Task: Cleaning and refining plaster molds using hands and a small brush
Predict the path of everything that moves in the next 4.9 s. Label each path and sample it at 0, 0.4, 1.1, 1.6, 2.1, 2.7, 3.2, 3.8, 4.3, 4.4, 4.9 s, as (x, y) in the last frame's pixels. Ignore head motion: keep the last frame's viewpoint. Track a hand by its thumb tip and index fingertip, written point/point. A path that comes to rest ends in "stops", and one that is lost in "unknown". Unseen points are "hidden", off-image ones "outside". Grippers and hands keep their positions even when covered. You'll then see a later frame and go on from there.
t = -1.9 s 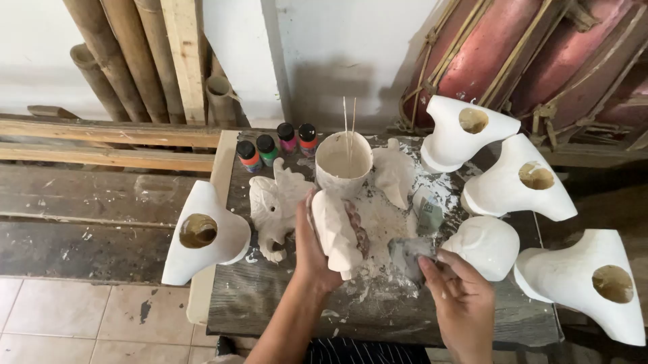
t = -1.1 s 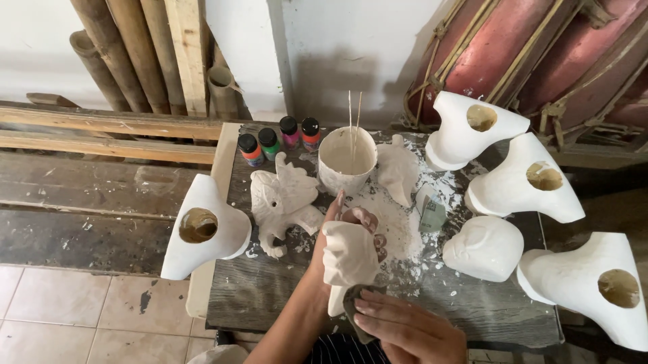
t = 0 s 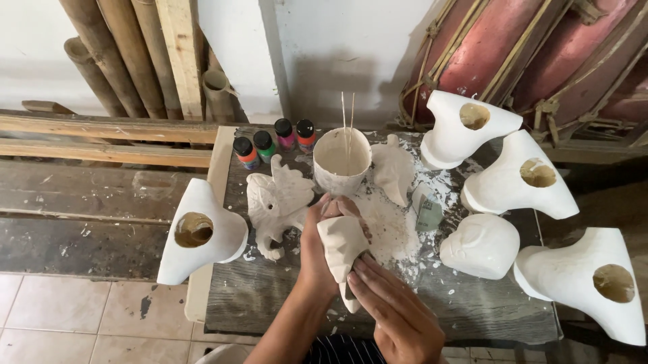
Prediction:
white carved plaster headpiece with pointed tips: (342, 253) (343, 250) (341, 246) (340, 245) (330, 236) (323, 234) (340, 245) (330, 241) (331, 242) (334, 243) (340, 244)
dusty gray sandpaper piece: (354, 275) (355, 272) (356, 254) (365, 225) (348, 275) (347, 260) (385, 231) (392, 265) (346, 248) (350, 253) (354, 260)
left hand: (328, 195)/(342, 215) (328, 193)/(338, 200) (328, 192)/(347, 204) (330, 190)/(347, 193) (310, 184)/(323, 200) (296, 184)/(319, 197) (326, 188)/(348, 203) (324, 181)/(341, 208) (332, 191)/(345, 196) (340, 193)/(350, 206) (334, 192)/(347, 209)
right hand: (375, 296)/(351, 280) (380, 288)/(353, 273) (383, 278)/(360, 264) (397, 259)/(374, 235) (373, 300)/(342, 283) (371, 285)/(348, 265) (400, 254)/(391, 230) (415, 286)/(407, 270) (367, 280)/(338, 260) (372, 292)/(342, 266) (379, 285)/(351, 264)

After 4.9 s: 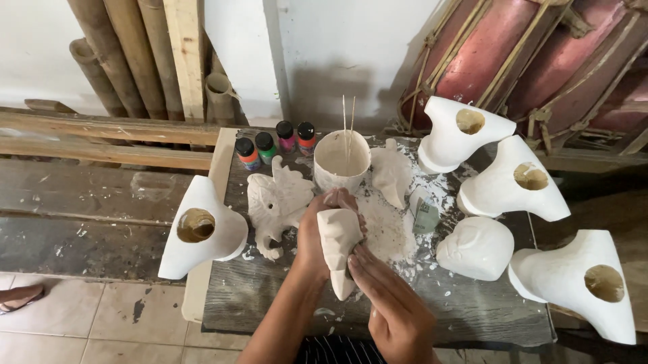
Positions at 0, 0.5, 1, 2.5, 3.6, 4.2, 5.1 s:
white carved plaster headpiece with pointed tips: (339, 245) (338, 249) (331, 245) (349, 257) (339, 248) (350, 257) (327, 241)
dusty gray sandpaper piece: (353, 259) (353, 253) (345, 259) (364, 220) (396, 250) (368, 244) (377, 294)
left hand: (334, 193)/(346, 210) (336, 197)/(348, 215) (325, 196)/(335, 212) (344, 205)/(361, 202) (332, 195)/(356, 197) (343, 201)/(351, 224) (317, 197)/(330, 199)
right hand: (378, 283)/(350, 262) (384, 281)/(349, 259) (370, 282)/(342, 265) (382, 260)/(360, 233) (417, 262)/(419, 243) (385, 285)/(363, 261) (397, 304)/(379, 287)

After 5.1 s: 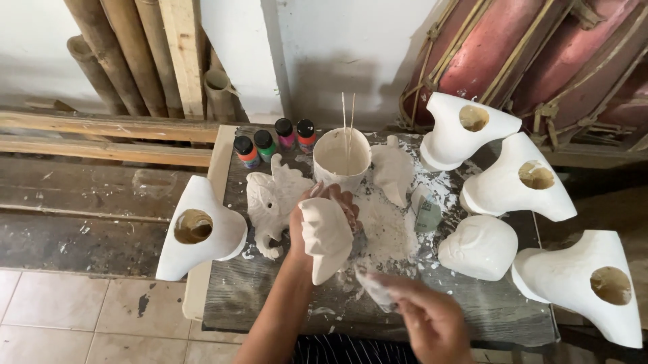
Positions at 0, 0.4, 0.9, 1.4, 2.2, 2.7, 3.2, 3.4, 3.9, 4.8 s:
white carved plaster headpiece with pointed tips: (326, 236) (331, 247) (330, 243) (340, 248) (340, 265) (329, 237) (335, 248) (332, 240) (354, 254) (327, 244)
dusty gray sandpaper piece: (376, 289) (404, 252) (344, 247) (360, 276) (407, 228) (344, 260) (359, 218) (349, 246) (367, 212) (344, 252)
left hand: (315, 192)/(329, 193) (341, 195)/(351, 225) (326, 200)/(335, 203) (332, 199)/(340, 211) (334, 217)/(365, 244) (313, 197)/(327, 200) (358, 197)/(360, 209) (342, 192)/(345, 208) (337, 195)/(356, 214) (318, 189)/(331, 205)
right hand: (396, 299)/(378, 282) (427, 262)/(426, 239) (373, 289)/(336, 265) (381, 318)/(354, 290) (427, 246)/(426, 229) (373, 291)/(341, 271) (372, 263)/(344, 235) (360, 287)/(336, 262) (389, 250)/(373, 223) (364, 285)/(333, 265)

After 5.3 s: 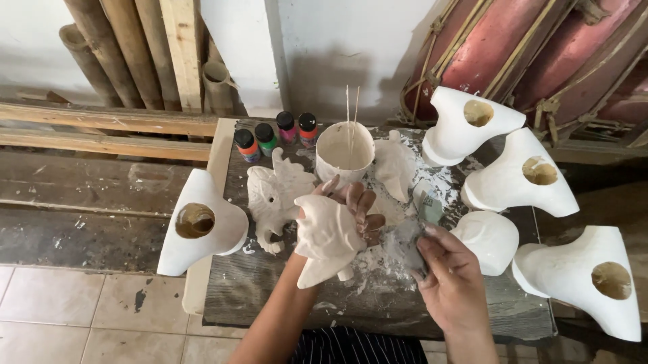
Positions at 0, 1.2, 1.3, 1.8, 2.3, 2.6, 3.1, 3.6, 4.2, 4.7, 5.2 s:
white carved plaster headpiece with pointed tips: (328, 239) (334, 233) (338, 226) (385, 211) (374, 227) (369, 234) (339, 230) (346, 243) (364, 238) (355, 235) (358, 235)
dusty gray sandpaper piece: (405, 248) (374, 229) (370, 227) hidden hidden hidden hidden (398, 226) (400, 217) (366, 221) (370, 223)
left hand: (332, 179)/(347, 206) (324, 188)/(339, 191) (319, 190)/(334, 184) (378, 221)/(365, 193) (370, 212)/(373, 197) (346, 211)/(362, 208) (313, 219)/(329, 187) (330, 232)/(340, 219) (352, 223)/(366, 218) (348, 209)/(364, 214) (348, 210)/(360, 218)
right hand: (424, 249)/(422, 226) (345, 313)/(348, 265) (340, 317)/(343, 273) (428, 217)/(405, 211) (390, 238)/(381, 232) (432, 221)/(404, 223) (357, 260)/(363, 239) (416, 224)/(408, 215) (402, 227)/(406, 215) (376, 251)/(366, 233) (385, 258)/(370, 232)

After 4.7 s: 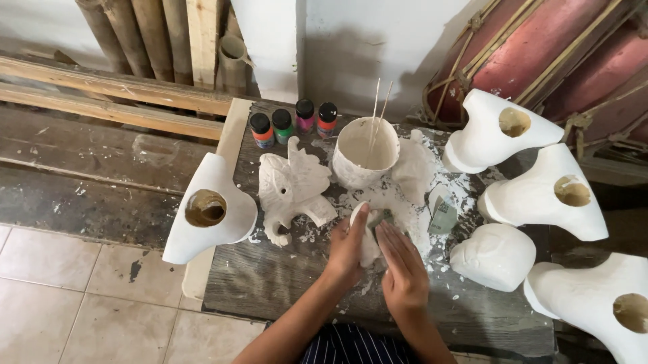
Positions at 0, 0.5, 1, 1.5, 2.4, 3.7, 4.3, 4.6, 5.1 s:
white carved plaster headpiece with pointed tips: (369, 235) (372, 235) (372, 238) (371, 238) (374, 238) (381, 240) (373, 239) stops
dusty gray sandpaper piece: (382, 221) (386, 224) (385, 224) (383, 225) (388, 224) (409, 231) (390, 232) stops
right hand: (389, 254)/(382, 235) (397, 261)/(386, 234) (399, 255)/(385, 234) (400, 252)/(380, 232) (399, 257)/(391, 232) (416, 251)/(413, 225) (397, 264)/(389, 243) (407, 264)/(391, 238) (398, 260)/(388, 240)

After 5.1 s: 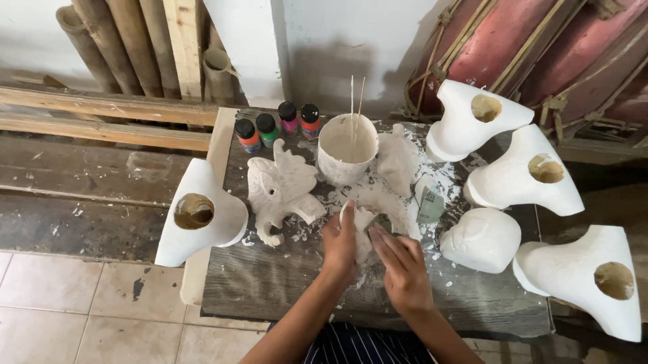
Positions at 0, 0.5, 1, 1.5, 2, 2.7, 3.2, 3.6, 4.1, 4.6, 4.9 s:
white carved plaster headpiece with pointed tips: (362, 232) (371, 231) (369, 223) (365, 222) (364, 224) (371, 220) stops
dusty gray sandpaper piece: (379, 225) (402, 220) (403, 227) (375, 210) (368, 208) (403, 214) (378, 205) (383, 210) (386, 214) (385, 213) (387, 217)
left hand: (350, 204)/(362, 219) (371, 207)/(365, 203) (388, 250)/(360, 199) (382, 244)/(354, 201) (383, 242)/(355, 200) (391, 249)/(352, 202) (384, 245)/(355, 200) (383, 241)/(355, 199) (382, 240)/(355, 204) (386, 246)/(357, 201) (392, 253)/(355, 201)
right hand: (388, 251)/(376, 232) (411, 228)/(412, 214) (416, 225)/(416, 218) (378, 220)/(376, 209) (377, 227)/(370, 205) (411, 229)/(409, 209) (386, 227)/(368, 205) (386, 234)/(371, 213) (394, 243)/(373, 223) (387, 237)/(372, 219) (387, 244)/(372, 225)

